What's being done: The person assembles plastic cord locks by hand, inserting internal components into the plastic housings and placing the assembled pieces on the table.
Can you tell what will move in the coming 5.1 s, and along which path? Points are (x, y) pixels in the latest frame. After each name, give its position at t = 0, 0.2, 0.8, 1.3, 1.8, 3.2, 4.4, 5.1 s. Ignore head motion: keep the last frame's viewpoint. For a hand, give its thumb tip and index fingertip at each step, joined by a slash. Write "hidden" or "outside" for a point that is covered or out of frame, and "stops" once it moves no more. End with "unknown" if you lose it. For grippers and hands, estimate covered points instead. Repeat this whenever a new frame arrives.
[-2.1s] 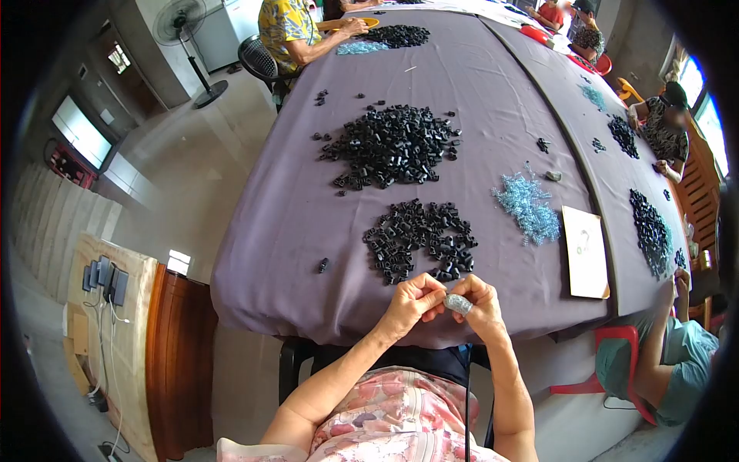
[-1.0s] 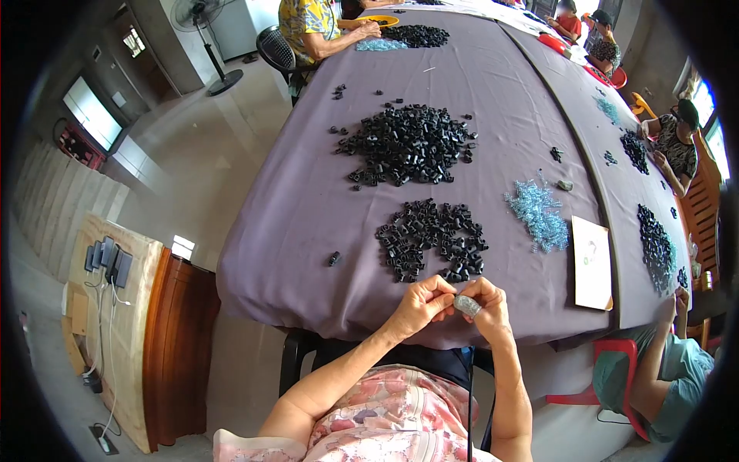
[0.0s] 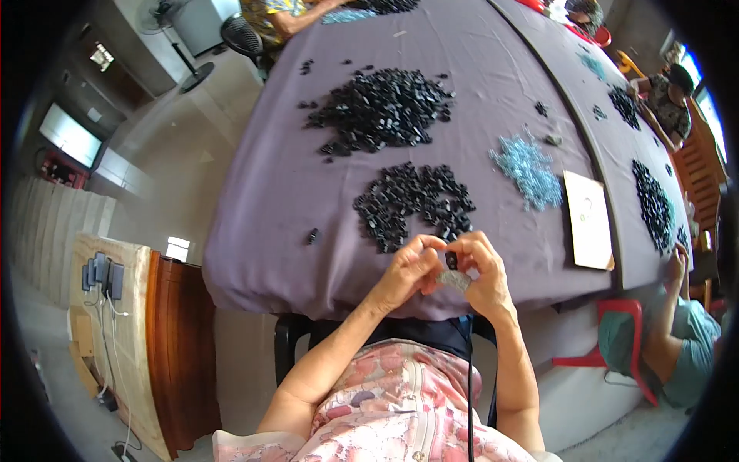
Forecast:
black plastic cord lock: (451, 260) (458, 254) (430, 260) hidden hidden (303, 234) stops
left hand: (432, 250)/(442, 245) (425, 243)/(442, 243) (434, 262)/(432, 244) (324, 233)/(323, 225) (321, 230)/(315, 223) (449, 236)/(443, 258) (448, 249)/(448, 259) (441, 244)/(445, 256)
right hand: (444, 275)/(451, 249) (451, 266)/(460, 241) (440, 275)/(450, 242) (529, 206)/(531, 205) (526, 207)/(526, 205) (466, 259)/(457, 249) (500, 233)/(507, 220) (458, 260)/(450, 249)

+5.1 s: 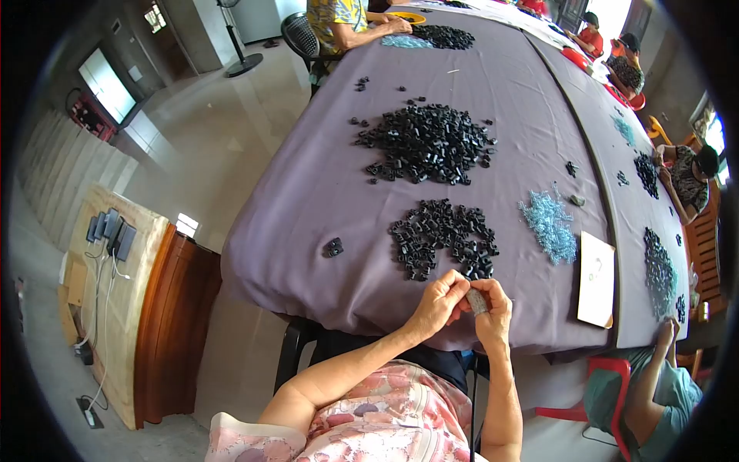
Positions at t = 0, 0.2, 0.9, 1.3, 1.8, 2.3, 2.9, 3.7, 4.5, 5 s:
black cord lock housing: hidden hidden hidden (400, 161) (440, 220) (454, 290) (432, 289) (394, 268) (397, 267) (401, 270)
left hand: (467, 281)/(468, 292) (468, 285)/(467, 295) (393, 170)/(390, 168) (402, 168)/(396, 158) (441, 232)/(441, 219) (456, 300)/(462, 286) (438, 294)/(438, 286) (398, 272)/(396, 265) (401, 274)/(401, 262) (404, 277)/(405, 266)
right hand: (477, 298)/(473, 286) (498, 284)/(496, 279) (501, 286)/(501, 280) (498, 289)/(499, 279) (535, 298)/(540, 281) (478, 309)/(473, 291) (441, 314)/(438, 283) (410, 257)/(404, 246) (466, 282)/(463, 269) (443, 278)/(432, 264)

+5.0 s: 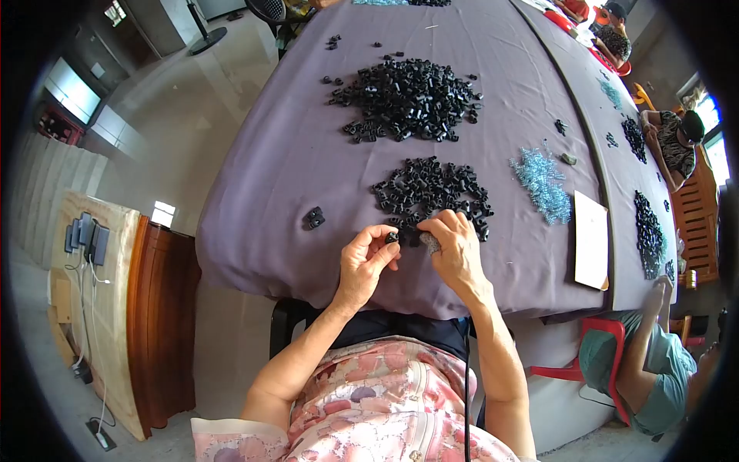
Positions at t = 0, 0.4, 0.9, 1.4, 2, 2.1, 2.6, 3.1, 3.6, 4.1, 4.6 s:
black cord lock housing: (391, 238) (394, 239) (440, 249) (466, 253) (465, 259) (465, 259) (467, 264) stops
left hand: (396, 246)/(395, 234) (398, 246)/(398, 233) (435, 251)/(444, 244) (462, 250)/(468, 246) (462, 256)/(465, 256) (462, 257)/(465, 257) (466, 262)/(466, 263) stops
right hand: (437, 244)/(425, 229) (439, 242)/(426, 222) (469, 259)/(466, 248) (476, 256)/(474, 249) (472, 264)/(473, 259) (470, 263)/(473, 258) (467, 268)/(473, 267) (464, 267)/(473, 267) (463, 268)/(472, 267) (467, 268)/(476, 268) (462, 272)/(473, 270)

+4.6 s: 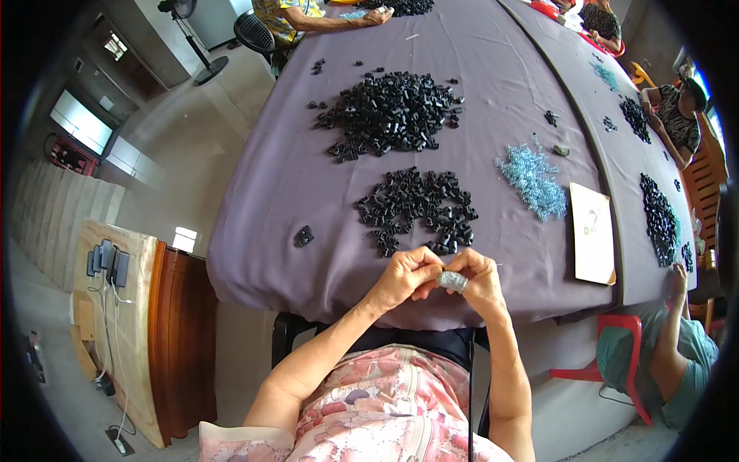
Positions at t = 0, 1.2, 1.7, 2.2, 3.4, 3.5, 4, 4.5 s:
black cord lock housing: (441, 274) (444, 265) hidden hidden hidden hidden hidden (316, 236)
left hand: (440, 268)/(442, 271) (440, 258)/(449, 249) (365, 247)/(364, 242) (324, 232)/(323, 227) (323, 233)/(321, 227) (323, 234)/(321, 228) (336, 222)/(334, 220) (390, 185)/(387, 183)
right hand: (440, 277)/(450, 275) (438, 279)/(446, 260) (466, 260)/(476, 242) (546, 229)/(544, 212) (512, 212)/(513, 203) (508, 217)/(509, 210) (501, 237)/(501, 223) (499, 242)/(496, 229)

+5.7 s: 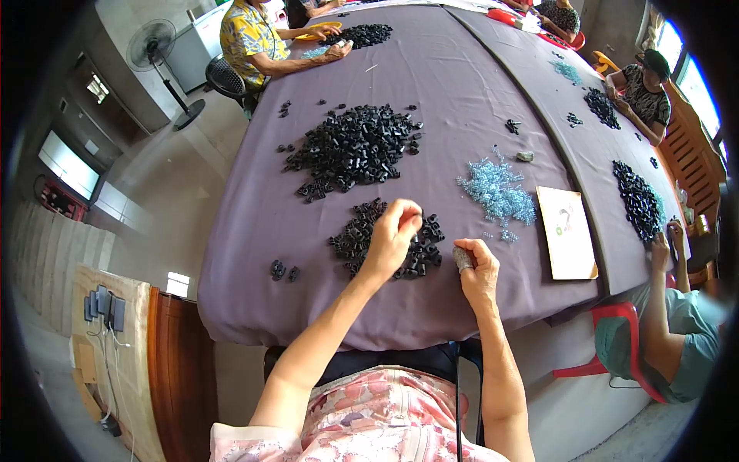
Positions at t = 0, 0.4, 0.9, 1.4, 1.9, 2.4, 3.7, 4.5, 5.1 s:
black cord lock housing: (416, 216) (409, 256) (414, 266) (404, 289) (400, 286) (403, 286) (409, 294) (398, 286) (398, 287)
small blue metal spring: (455, 245) (435, 260) (420, 269) hidden hidden hidden hidden hidden hidden
left hand: (420, 220)/(419, 216) (404, 256)/(407, 245) (408, 265)/(411, 257) (399, 288)/(401, 282) (394, 285)/(397, 280) (396, 284)/(399, 280) (405, 295)/(409, 291) (390, 285)/(395, 280) (391, 286)/(396, 281)
right hand: (464, 260)/(459, 244) (442, 269)/(440, 258) (426, 279)/(424, 268) (420, 297)/(413, 288) (411, 294)/(409, 286) (417, 295)/(411, 289) (404, 301)/(417, 292) (405, 203)/(395, 196) (379, 195)/(372, 185)

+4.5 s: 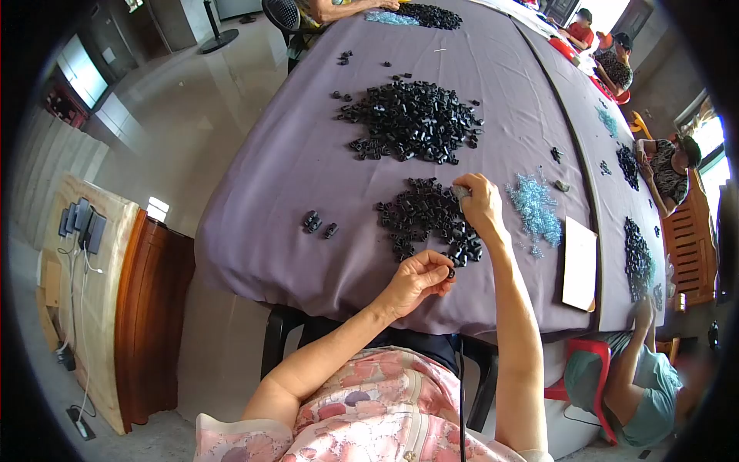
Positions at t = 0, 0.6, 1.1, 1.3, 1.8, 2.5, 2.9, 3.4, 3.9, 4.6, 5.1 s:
black cord lock housing: (450, 273) (450, 273) (462, 268) (465, 268) (464, 272) (465, 281) (464, 286) (465, 291) (461, 279) stops
black cord lock plunger: hidden hidden (485, 262) (479, 268) (469, 272) (467, 281) hidden hidden hidden hidden hidden
left hand: (444, 269)/(449, 266) (445, 271)/(448, 267) (457, 267)/(457, 264) (461, 268)/(460, 263) (462, 272)/(462, 269) (462, 280)/(460, 280) (462, 283)/(460, 284) (465, 289)/(462, 290) (458, 273)/(457, 275) (460, 283)/(459, 283) (463, 274)/(465, 265)
right hand: (467, 193)/(458, 183) (441, 176)/(437, 164) (488, 267)/(489, 260) (484, 271)/(484, 268) (471, 274)/(473, 274) (471, 283)/(476, 283) (467, 288)/(476, 289) (467, 294)/(475, 293) (464, 286)/(469, 285) (461, 288)/(471, 288) (456, 292)/(455, 271)

